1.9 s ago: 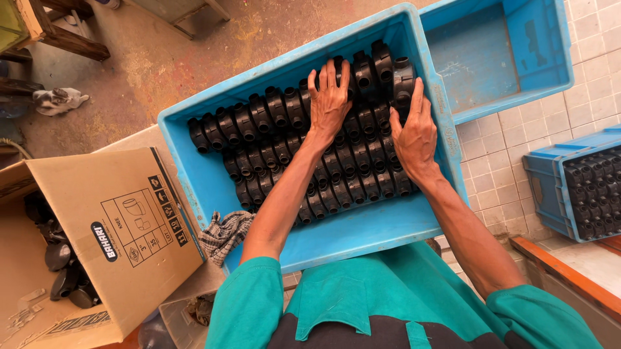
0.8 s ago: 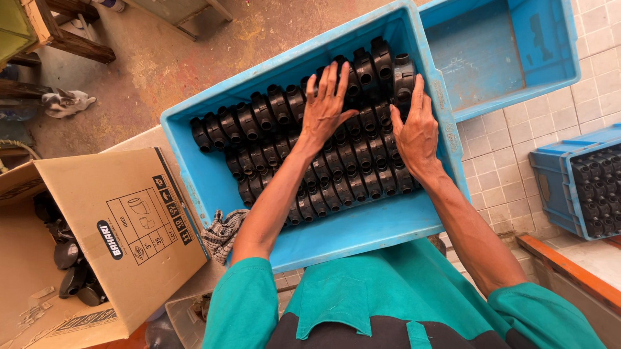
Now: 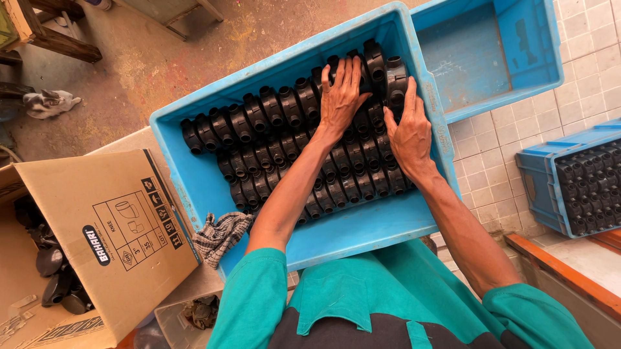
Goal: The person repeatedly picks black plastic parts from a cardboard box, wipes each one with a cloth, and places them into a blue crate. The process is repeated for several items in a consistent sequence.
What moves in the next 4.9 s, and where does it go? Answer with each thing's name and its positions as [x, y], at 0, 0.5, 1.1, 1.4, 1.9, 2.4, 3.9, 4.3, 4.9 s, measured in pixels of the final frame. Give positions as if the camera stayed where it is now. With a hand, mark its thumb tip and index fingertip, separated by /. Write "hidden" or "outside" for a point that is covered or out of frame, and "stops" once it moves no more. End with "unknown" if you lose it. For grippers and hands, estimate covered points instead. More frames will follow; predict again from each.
black round plastic part: [396, 80] [395, 80] [393, 77] [388, 63] [386, 59] [386, 58] [386, 64] stops
left hand: [369, 92]/[355, 57] [371, 96]/[362, 50] [374, 82]/[369, 51] [370, 86]/[365, 53] [368, 103]/[358, 63] [304, 115]/[294, 92] [307, 125]/[290, 100] [295, 124]/[279, 104] [291, 157]/[270, 138]
right hand: [385, 108]/[413, 79] [386, 107]/[413, 78] [386, 106]/[410, 78] [383, 91]/[400, 66] [383, 85]/[394, 58] [379, 92]/[394, 55] [329, 118]/[313, 94] [330, 114]/[314, 96] [306, 152]/[292, 126]

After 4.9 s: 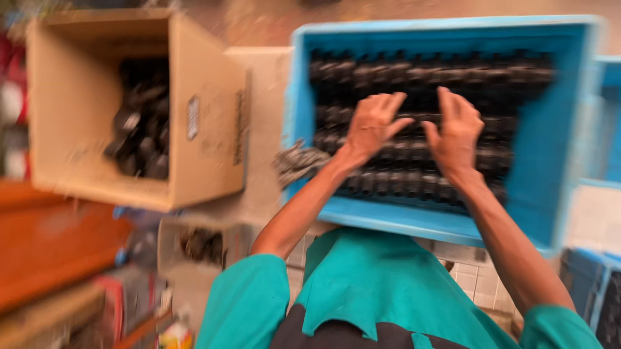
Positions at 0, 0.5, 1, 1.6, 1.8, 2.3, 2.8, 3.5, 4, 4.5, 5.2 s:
black round plastic part: hidden [121, 144] [121, 144] [97, 125] [94, 122] [223, 164] [220, 175] [219, 174] [213, 170] [207, 178] [212, 171]
grey striped cloth: [299, 161] [299, 161] [299, 161] [299, 161] [299, 161] [299, 161] [285, 170] [236, 182] [242, 170] [234, 156] [264, 195]
left hand: [409, 122]/[404, 95] [152, 166]/[150, 164] [141, 152]/[121, 132] [108, 150]/[71, 119] [103, 146]/[65, 122] [232, 185]/[193, 145] [239, 195]/[206, 155] [240, 187]/[213, 157] [236, 185]/[205, 151] [235, 198]/[198, 155] [239, 194]/[200, 146]
right hand: [427, 124]/[440, 89] [205, 170]/[204, 164] [101, 155]/[114, 128] [106, 136]/[127, 136] [113, 129]/[130, 120] [247, 173]/[250, 154] [291, 170]/[304, 169] [231, 177]/[226, 158] [233, 202]/[225, 187] [230, 169]/[225, 156] [247, 175]/[255, 160]

